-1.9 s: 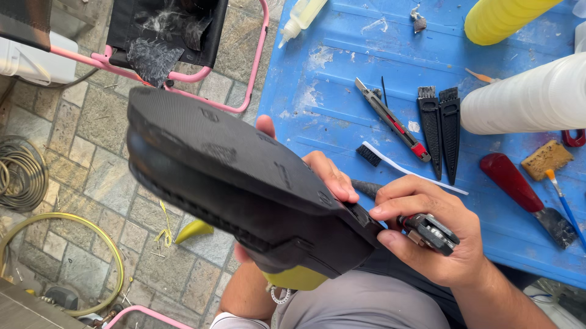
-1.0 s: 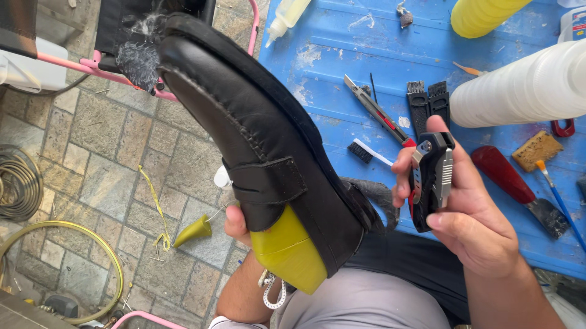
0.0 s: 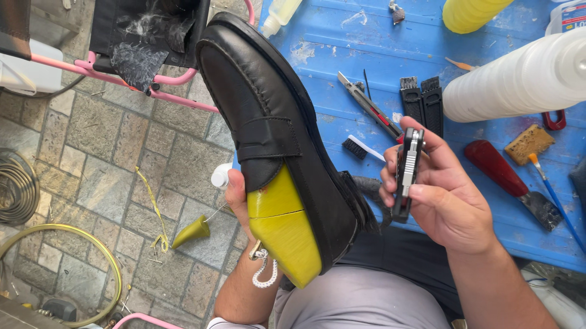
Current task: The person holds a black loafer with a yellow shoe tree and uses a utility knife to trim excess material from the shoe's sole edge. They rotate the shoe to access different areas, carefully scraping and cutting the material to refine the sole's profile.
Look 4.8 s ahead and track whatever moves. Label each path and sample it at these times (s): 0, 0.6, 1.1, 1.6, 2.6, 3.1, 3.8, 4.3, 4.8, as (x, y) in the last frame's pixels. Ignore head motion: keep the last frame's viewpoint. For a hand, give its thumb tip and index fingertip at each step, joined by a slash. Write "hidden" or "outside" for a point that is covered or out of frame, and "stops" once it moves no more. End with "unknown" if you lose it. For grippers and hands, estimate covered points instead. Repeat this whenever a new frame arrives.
black loafer with yellow shoe tree: (279, 160) (280, 141) (316, 183) (324, 184) (299, 175) (300, 166) (307, 163) stops
black folding utility knife: (407, 174) (410, 166) (399, 167) (401, 174) (406, 183) (388, 186) (378, 188) stops
left hand: (226, 175)/(284, 147) (255, 140)/(273, 105) (265, 192)/(339, 165) (274, 192)/(341, 167) (242, 186)/(315, 152) (242, 165)/(299, 142) (250, 163)/(312, 146) (251, 167)/(313, 147) (252, 166)/(317, 147)
right hand: (419, 191)/(404, 122) (439, 154)/(411, 140) (422, 152)/(409, 144) (417, 156)/(406, 149) (405, 200)/(390, 158) (379, 196)/(366, 166) (375, 197)/(357, 167) (369, 192)/(366, 169) (368, 188)/(366, 170)

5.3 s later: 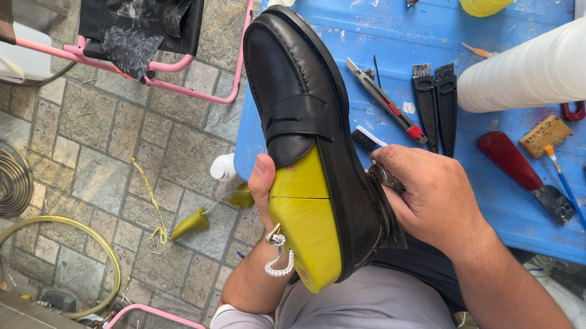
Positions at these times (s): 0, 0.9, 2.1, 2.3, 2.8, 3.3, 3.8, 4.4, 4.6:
black loafer with yellow shoe tree: (313, 155) (312, 153) (314, 152) (314, 151) (314, 149) (303, 143) (309, 149) (313, 151) (314, 151)
black folding utility knife: (388, 178) (387, 180) (394, 183) (394, 183) (394, 184) (393, 192) (394, 170) (390, 173) (391, 175)
left hand: (256, 156)/(322, 135) (255, 154)/(333, 135) (259, 150)/(320, 134) (259, 150)/(320, 134) (257, 147)/(318, 128) (244, 143)/(304, 122) (246, 151)/(312, 127) (247, 150)/(334, 128) (248, 150)/(334, 126)
right hand: (372, 179)/(374, 157) (366, 173)/(381, 166) (376, 171)/(388, 170) (375, 174)/(388, 166) (373, 178)/(389, 162) (370, 187)/(392, 180) (379, 165)/(383, 153) (370, 168)/(382, 162) (367, 168)/(386, 165)

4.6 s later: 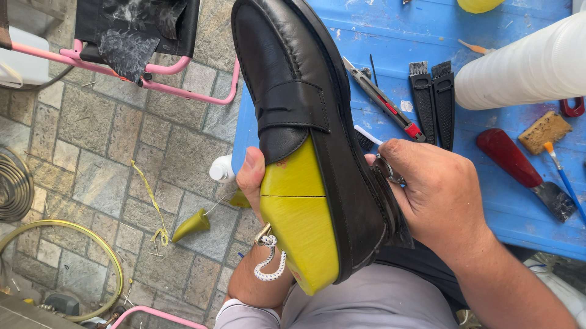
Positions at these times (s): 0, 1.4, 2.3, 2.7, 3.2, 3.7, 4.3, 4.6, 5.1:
black loafer with yellow shoe tree: (309, 148) (301, 142) (306, 145) (308, 143) (308, 141) (308, 140) stops
black folding utility knife: (389, 172) (401, 161) (385, 171) (386, 171) (387, 174) (388, 176) stops
left hand: (242, 149)/(330, 123) (236, 143)/(300, 114) (240, 144)/(332, 126) (244, 144)/(321, 125) (244, 140)/(310, 116) (246, 138)/(309, 114) (246, 140)/(306, 116) stops
right hand: (365, 165)/(383, 161) (376, 153)/(394, 149) (360, 163)/(380, 162) (367, 164)/(383, 163) (369, 165)/(386, 167) (373, 166)/(388, 169) (379, 172)/(387, 168) (378, 174)/(386, 169) (374, 182)/(389, 165)

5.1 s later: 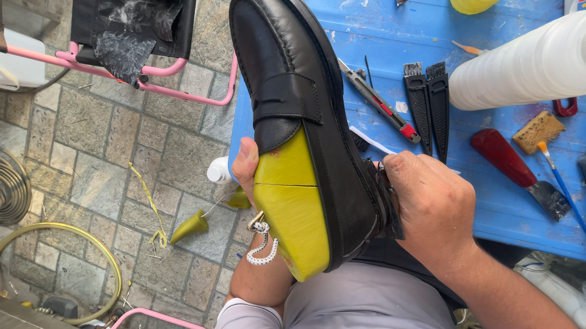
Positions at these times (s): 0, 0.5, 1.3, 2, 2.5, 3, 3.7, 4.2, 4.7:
black loafer with yellow shoe tree: (303, 138) (303, 138) (291, 136) (287, 140) (292, 143) (291, 146) (292, 151) (293, 154) (294, 156)
black folding utility knife: (386, 181) (386, 182) (390, 185) (393, 184) (393, 186) (393, 188) (397, 190) (399, 192) (402, 193)
left hand: (240, 139)/(299, 116) (241, 139)/(299, 115) (224, 143)/(280, 110) (218, 149)/(279, 119) (221, 153)/(285, 122) (219, 160)/(284, 127) (224, 163)/(288, 131) (223, 166)/(284, 127) (223, 170)/(284, 125)
right hand: (371, 183)/(385, 166) (374, 182)/(387, 169) (376, 177)/(387, 175) (362, 264)/(374, 155) (361, 251)/(381, 165) (364, 249)/(385, 172) (371, 246)/(390, 171) (374, 245)/(395, 174) (375, 245)/(396, 173)

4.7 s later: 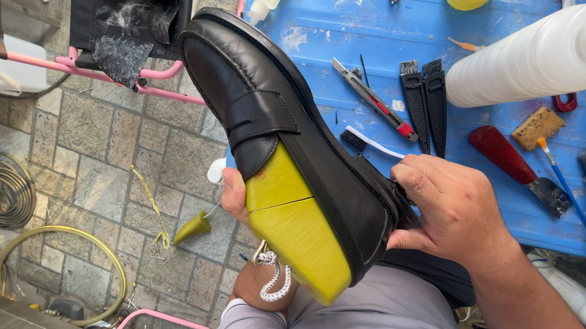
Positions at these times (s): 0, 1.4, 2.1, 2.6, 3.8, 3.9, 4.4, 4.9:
black loafer with yellow shoe tree: (292, 157) (285, 149) (286, 152) (297, 164) (317, 162) (318, 163) (327, 153) (325, 152)
black folding utility knife: (401, 193) (397, 182) (397, 174) (394, 167) hidden hidden hidden hidden
left hand: (221, 173)/(281, 126) (220, 170)/(281, 129) (220, 169)/(282, 131) (228, 175)/(289, 139) (345, 242)/(287, 178) (359, 245)/(296, 172) (363, 237)/(297, 158) (361, 235)/(295, 159)
right hand: (375, 246)/(395, 172) (370, 232)/(389, 168) (365, 244)/(399, 160) (372, 219)/(392, 158) (379, 220)/(397, 149) (379, 217)/(402, 144) stops

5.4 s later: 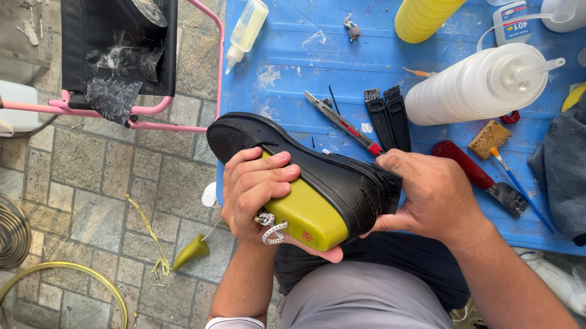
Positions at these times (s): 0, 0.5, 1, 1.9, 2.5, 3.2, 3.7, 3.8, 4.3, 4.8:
black loafer with yellow shoe tree: (307, 178) (307, 177) (306, 176) (310, 194) (312, 194) (310, 190) (310, 188) (310, 190) (321, 210) (323, 203)
left hand: (344, 251)/(280, 187) (342, 251)/(280, 186) (345, 249)/(279, 184) (359, 256)/(274, 194) (359, 255)/(278, 195) (356, 253)/(279, 189) (354, 251)/(277, 188) (355, 251)/(278, 188) (352, 267)/(273, 204) (352, 253)/(276, 201)
right hand: (360, 231)/(382, 164) (362, 231)/(385, 165) (361, 231)/(386, 164) (360, 226)/(386, 157) (374, 231)/(385, 160) (370, 225)/(384, 161) (370, 223)/(384, 164) (369, 223)/(382, 164) (364, 240)/(394, 140) (370, 238)/(380, 154)

